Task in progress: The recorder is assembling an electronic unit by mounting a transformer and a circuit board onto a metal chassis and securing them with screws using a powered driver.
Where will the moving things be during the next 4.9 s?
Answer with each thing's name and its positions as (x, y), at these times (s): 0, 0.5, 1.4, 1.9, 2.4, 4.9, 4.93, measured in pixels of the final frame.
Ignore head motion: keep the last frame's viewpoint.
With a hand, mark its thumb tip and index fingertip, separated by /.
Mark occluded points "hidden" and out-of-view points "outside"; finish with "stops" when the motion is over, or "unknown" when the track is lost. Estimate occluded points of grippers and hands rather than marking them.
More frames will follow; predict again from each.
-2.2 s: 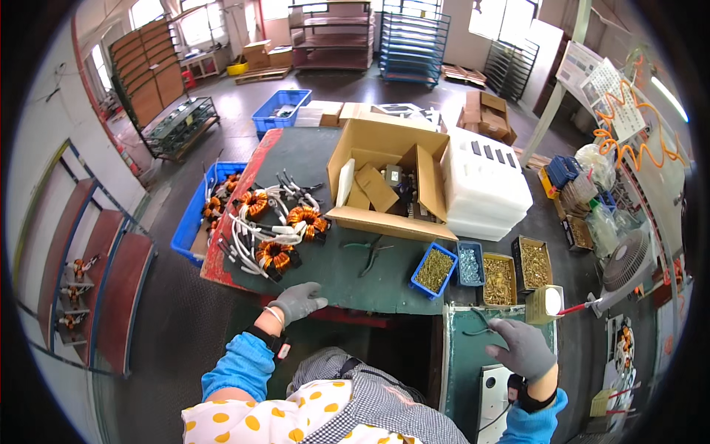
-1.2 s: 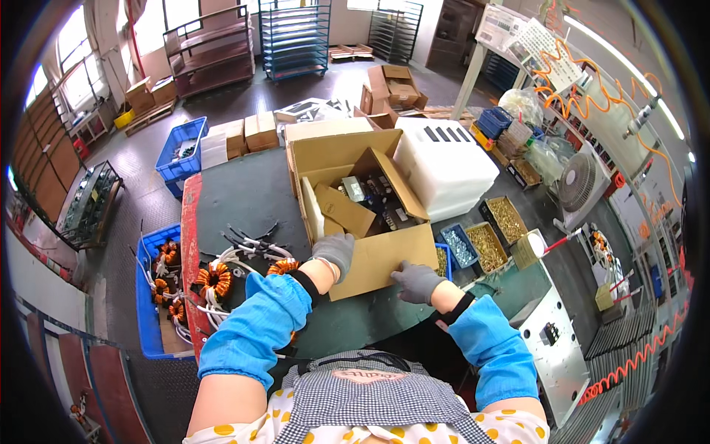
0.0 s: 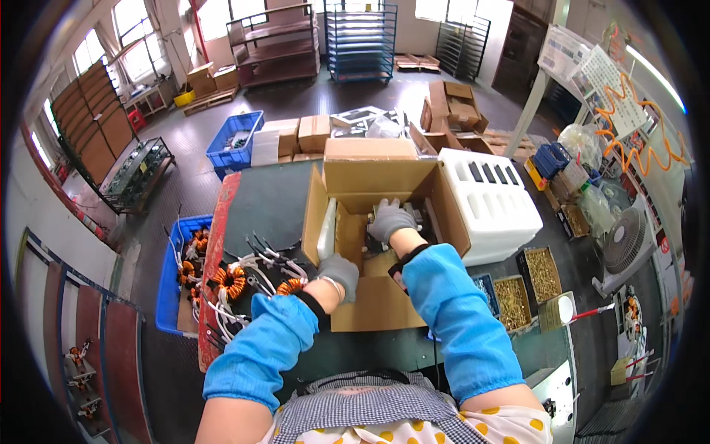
open cardboard box: (383, 235) (380, 236) (375, 240) (374, 239) (386, 240) (438, 269) (438, 269)
transformer with wires: hidden hidden hidden (382, 225) (536, 381) (541, 439) (541, 439)
left hand: (352, 298)/(343, 276) (356, 301)/(351, 286) (362, 303)/(357, 286) (365, 299)/(360, 282) (363, 295)/(357, 274) (540, 397)/(546, 399) (541, 394)/(547, 395)
right hand: (373, 226)/(389, 199) (375, 239)/(385, 209) (378, 242)/(380, 209) (390, 246)/(397, 193) (528, 422)/(590, 362) outside outside

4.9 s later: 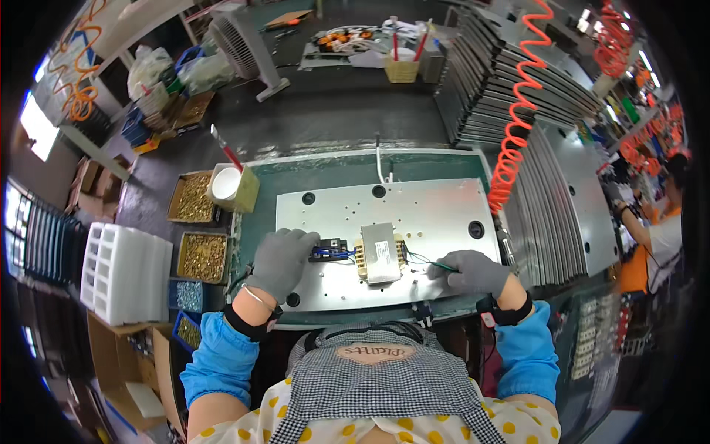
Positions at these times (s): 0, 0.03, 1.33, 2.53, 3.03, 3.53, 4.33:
transformer with wires: (379, 254) (379, 254) (371, 254) (390, 269) (390, 268) (380, 262) (367, 256)
left hand: (304, 253)/(314, 241) (299, 253)/(308, 240) (368, 263)/(354, 262) (370, 275)/(372, 270) (369, 281)/(372, 270) (361, 269)/(360, 273) (345, 263)/(351, 274)
right hand: (447, 280)/(438, 275) (446, 281)/(436, 276) (402, 276)/(400, 244) (412, 266)/(398, 260) (415, 267)/(398, 261) (402, 259)/(392, 257) (394, 248)/(387, 258)

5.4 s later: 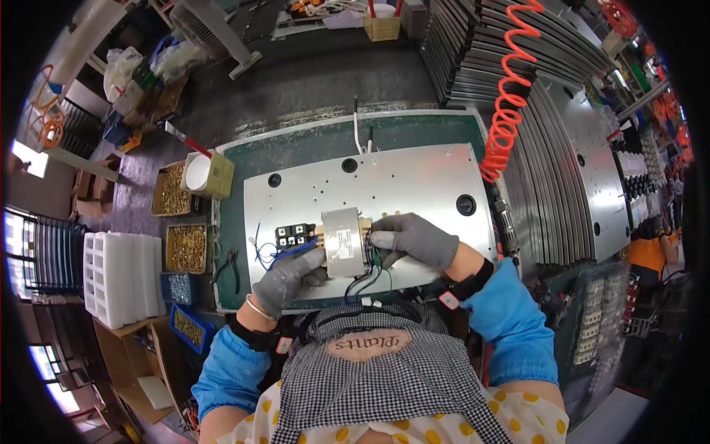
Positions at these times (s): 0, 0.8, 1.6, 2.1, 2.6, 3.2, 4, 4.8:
pneumatic screwdriver: (506, 225) (506, 225) (506, 225) hidden hidden (570, 239) (572, 264) (529, 186)
left hand: (320, 250)/(330, 258) (316, 266)/(325, 258) (321, 261)/(331, 250) (274, 296)/(294, 287) (192, 236)/(184, 234) (195, 180)/(186, 166) (163, 180)/(168, 174) (253, 235)/(273, 233)
right hand: (372, 236)/(368, 237) (379, 260)/(368, 248) (383, 259)/(369, 244) (535, 188)/(535, 176) (520, 212)/(522, 180) (621, 234)/(606, 247) (594, 246)/(596, 191) (490, 190)/(497, 100)

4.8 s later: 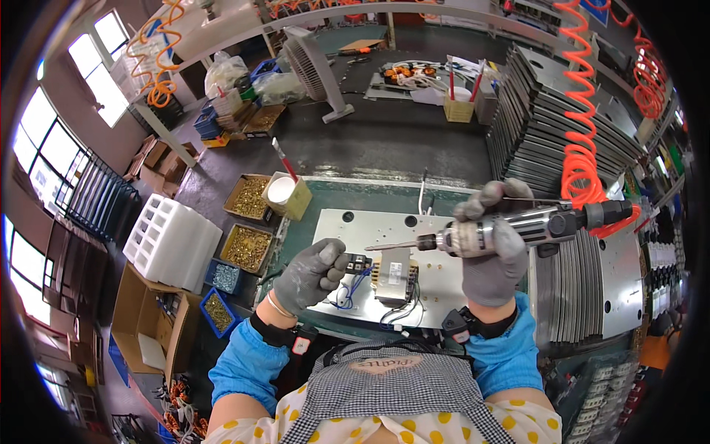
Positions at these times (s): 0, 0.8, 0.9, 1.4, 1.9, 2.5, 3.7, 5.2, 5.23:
pneumatic screwdriver: (521, 229) (522, 232) (518, 228) (505, 213) (424, 211) (423, 185) (439, 245) (405, 260) (405, 260)
left hand: (328, 247)/(341, 252) (374, 265)/(379, 256) (379, 267)/(379, 255) (360, 305)/(360, 302) (369, 281)/(368, 296) (366, 283)/(366, 292) (354, 304)/(361, 299) (322, 280)/(334, 268) (321, 281)/(334, 269)
right hand: (501, 234)/(514, 180) (497, 233)/(509, 193) (498, 223)/(506, 189) (451, 226)/(466, 192) (416, 233)/(421, 204) (406, 229)/(409, 189) (403, 257)/(408, 205) (353, 288)/(353, 254) (352, 288)/(352, 254)

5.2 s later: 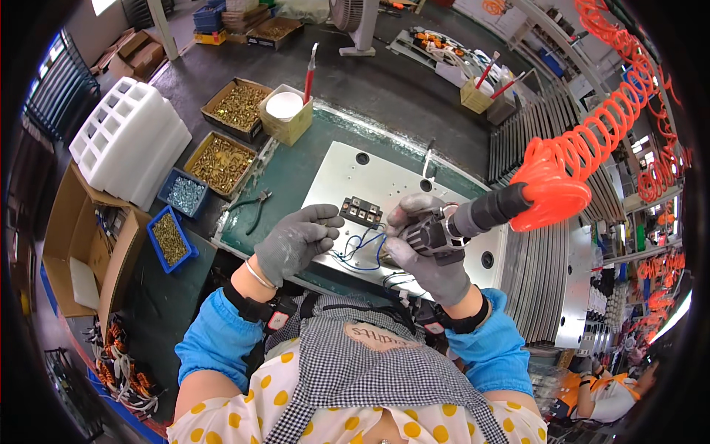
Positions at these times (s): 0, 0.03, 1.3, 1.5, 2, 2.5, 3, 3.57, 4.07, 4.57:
pneumatic screwdriver: (449, 228) (448, 227) (535, 232) (528, 225) (520, 208) (474, 177) (469, 172) (532, 207) (537, 230) (556, 255)
left hand: (327, 224)/(336, 212) (325, 224)/(336, 213) (377, 266)/(382, 252) (381, 262)/(385, 247) (383, 252)/(382, 232) (344, 209)/(342, 195) (345, 205)/(354, 202) (381, 244)/(385, 229) (383, 267)/(387, 248) (384, 252)/(390, 244)
right hand: (391, 245)/(403, 206) (389, 244)/(400, 206) (510, 230)/(527, 185) (504, 221)/(520, 181) (490, 204)/(505, 165) (417, 187)/(435, 155) (415, 188)/(430, 155) (517, 210)/(531, 157) (511, 229)/(529, 185) (540, 250)/(563, 208)

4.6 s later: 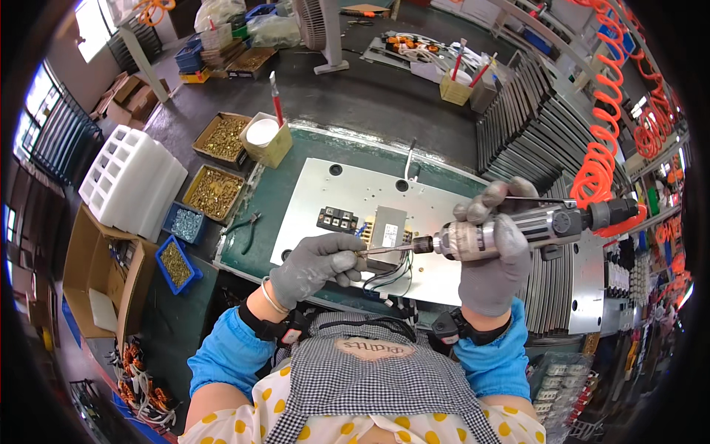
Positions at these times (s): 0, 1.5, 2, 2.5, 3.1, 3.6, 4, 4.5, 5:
transformer with wires: (386, 236) (397, 247) (383, 249) (380, 252) hidden hidden hidden hidden hidden
pneumatic screwdriver: (521, 231) (556, 244) (487, 238) (494, 239) (452, 244) (437, 231) (433, 222) (422, 223) (416, 222)
left hand: (353, 254)/(362, 246) (409, 231)/(406, 230) (398, 224)/(400, 217) (404, 242)/(412, 218) (371, 264)/(398, 232) (377, 267)/(403, 233) (373, 263)/(398, 237) (371, 270)/(398, 230) (384, 264)/(407, 227)
right hand: (500, 228)/(522, 177) (539, 239)/(552, 211) (439, 245)/(459, 213) (443, 241)/(464, 211) (400, 255)/(418, 220) (392, 254)/(404, 221) (395, 260)/(396, 219) (392, 261)/(388, 212) (391, 261)/(390, 214)

